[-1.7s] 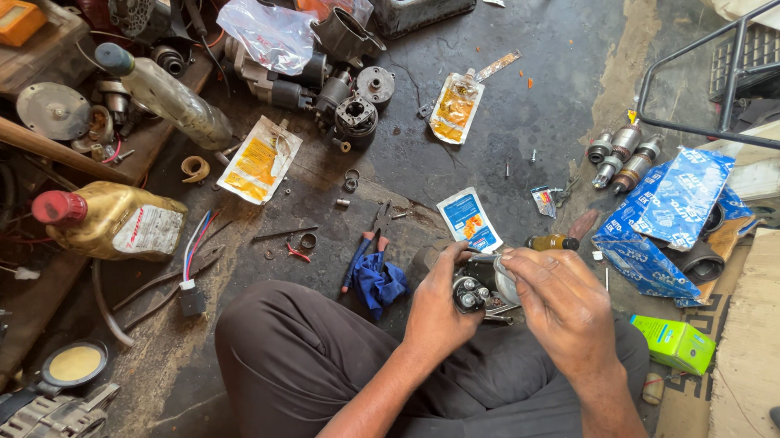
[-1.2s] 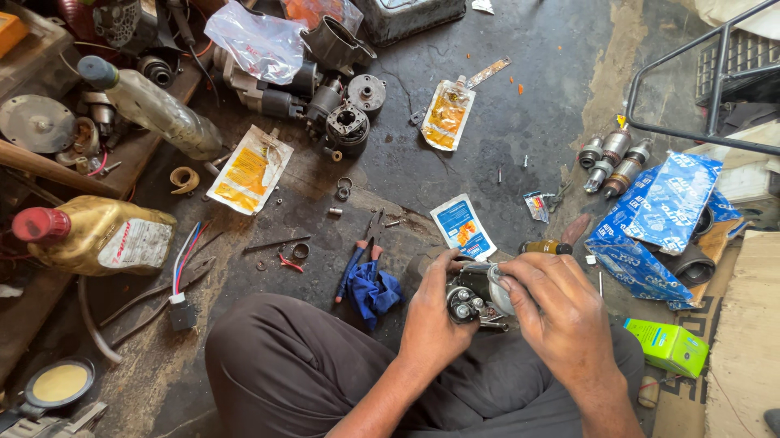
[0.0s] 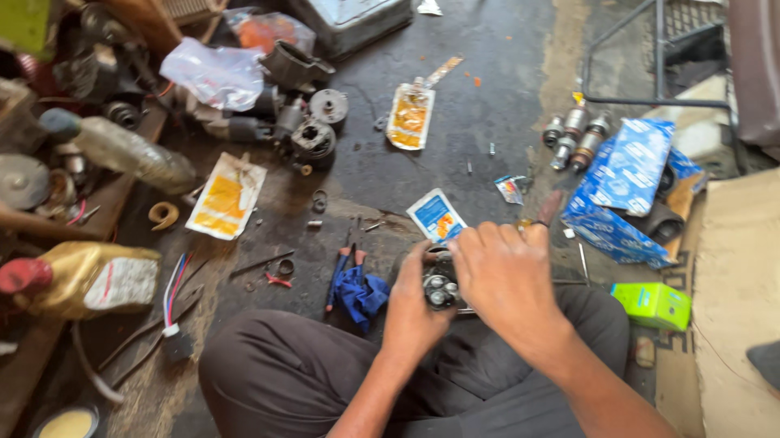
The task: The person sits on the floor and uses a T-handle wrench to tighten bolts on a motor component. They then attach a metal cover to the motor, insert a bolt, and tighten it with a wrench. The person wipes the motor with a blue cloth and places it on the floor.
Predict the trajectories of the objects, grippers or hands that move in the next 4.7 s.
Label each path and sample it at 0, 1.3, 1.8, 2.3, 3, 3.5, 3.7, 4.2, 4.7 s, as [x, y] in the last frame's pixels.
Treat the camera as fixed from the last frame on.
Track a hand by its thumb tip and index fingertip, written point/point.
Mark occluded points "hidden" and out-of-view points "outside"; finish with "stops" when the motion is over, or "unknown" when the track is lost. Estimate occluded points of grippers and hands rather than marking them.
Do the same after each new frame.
starter motor with silver cover: [448, 282] [453, 278] [453, 278] [453, 278] [453, 278] [453, 278] [453, 278] [453, 278] [460, 264]
blue cloth: [360, 296] [360, 296] [360, 296] [343, 292] [440, 400] [460, 359] [411, 325] stops
long thin bolt: [262, 263] [262, 263] hidden hidden hidden hidden [516, 367] [588, 318] [541, 294]
left hand: [453, 298]/[427, 241] [268, 250]/[244, 212] [261, 245]/[262, 242] [273, 242]/[268, 232] [460, 422]/[456, 415] [448, 352]/[445, 346] [524, 380]/[520, 364] [443, 334]/[389, 282] [435, 282]/[420, 245]
right hand: [454, 248]/[473, 252] [516, 303]/[519, 316] [468, 321]/[468, 306] [356, 339]/[342, 313] [469, 423]/[480, 404] [505, 403]/[531, 352] [538, 405]/[554, 372] [607, 295]/[604, 285] [552, 263]/[550, 250]

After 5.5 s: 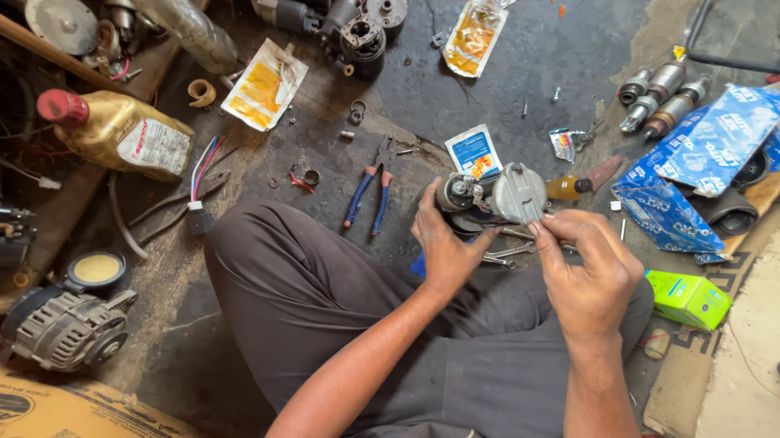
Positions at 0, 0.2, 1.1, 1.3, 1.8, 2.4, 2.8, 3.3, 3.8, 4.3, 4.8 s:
starter motor with silver cover: [490, 201] [489, 200] [485, 195] [492, 196] [493, 171] stops
blue cloth: [419, 265] [419, 265] [419, 265] [419, 265] [435, 251] [381, 228] [378, 238] [384, 72] [346, 175] [370, 172] [398, 169]
small metal socket: [347, 135] [347, 135] [347, 135] [347, 135] [347, 135] [347, 135] [347, 135] [347, 135] [347, 135] [384, 182] [423, 231]
left hand: [499, 230]/[433, 182] [500, 229]/[435, 180] [494, 225]/[431, 173] [477, 235]/[433, 175] [425, 228]/[392, 195] [439, 233]/[424, 242] [437, 257]/[429, 225] [443, 92]/[444, 71] [351, 159]/[335, 142] [356, 152]/[350, 147] [392, 116]/[382, 129]
right hand: [537, 226]/[554, 222] [538, 228]/[550, 223] [523, 212]/[549, 224] [572, 207]/[582, 229] [447, 254]/[457, 249] [517, 314]/[514, 293] [687, 359]/[689, 348] [580, 287]/[584, 283] [433, 244]/[437, 233] [322, 121]/[319, 96] [418, 231]/[423, 223]

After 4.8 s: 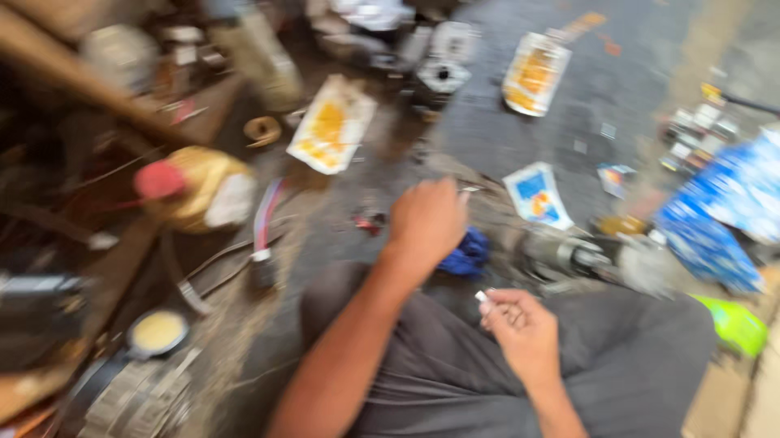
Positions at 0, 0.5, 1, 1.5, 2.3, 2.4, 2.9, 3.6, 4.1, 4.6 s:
starter motor with silver cover: [591, 262] [591, 262] [591, 262] [591, 262] [550, 252] [557, 255] [519, 318] [515, 269] [538, 217] [531, 213]
blue cloth: [466, 253] [466, 253] [414, 235] [334, 128] [313, 191] stops
small metal socket: [483, 298] [541, 340] hidden hidden hidden hidden hidden hidden hidden hidden
left hand: [470, 201]/[454, 209] [509, 279]/[484, 288] [428, 225]/[426, 217] [405, 160]/[380, 140] [535, 281]/[531, 230] [533, 284]/[530, 234] [494, 324]/[510, 280] [494, 297]/[504, 254] [390, 165]/[389, 153] [275, 126]/[274, 124]
right hand: [486, 306]/[490, 296] [564, 344]/[564, 333] [521, 307]/[514, 297] [534, 295]/[556, 269] [509, 276]/[519, 251] [507, 279]/[519, 252] [510, 317]/[534, 279] [482, 295]/[505, 270] [507, 261]/[534, 230] [520, 302]/[542, 279]

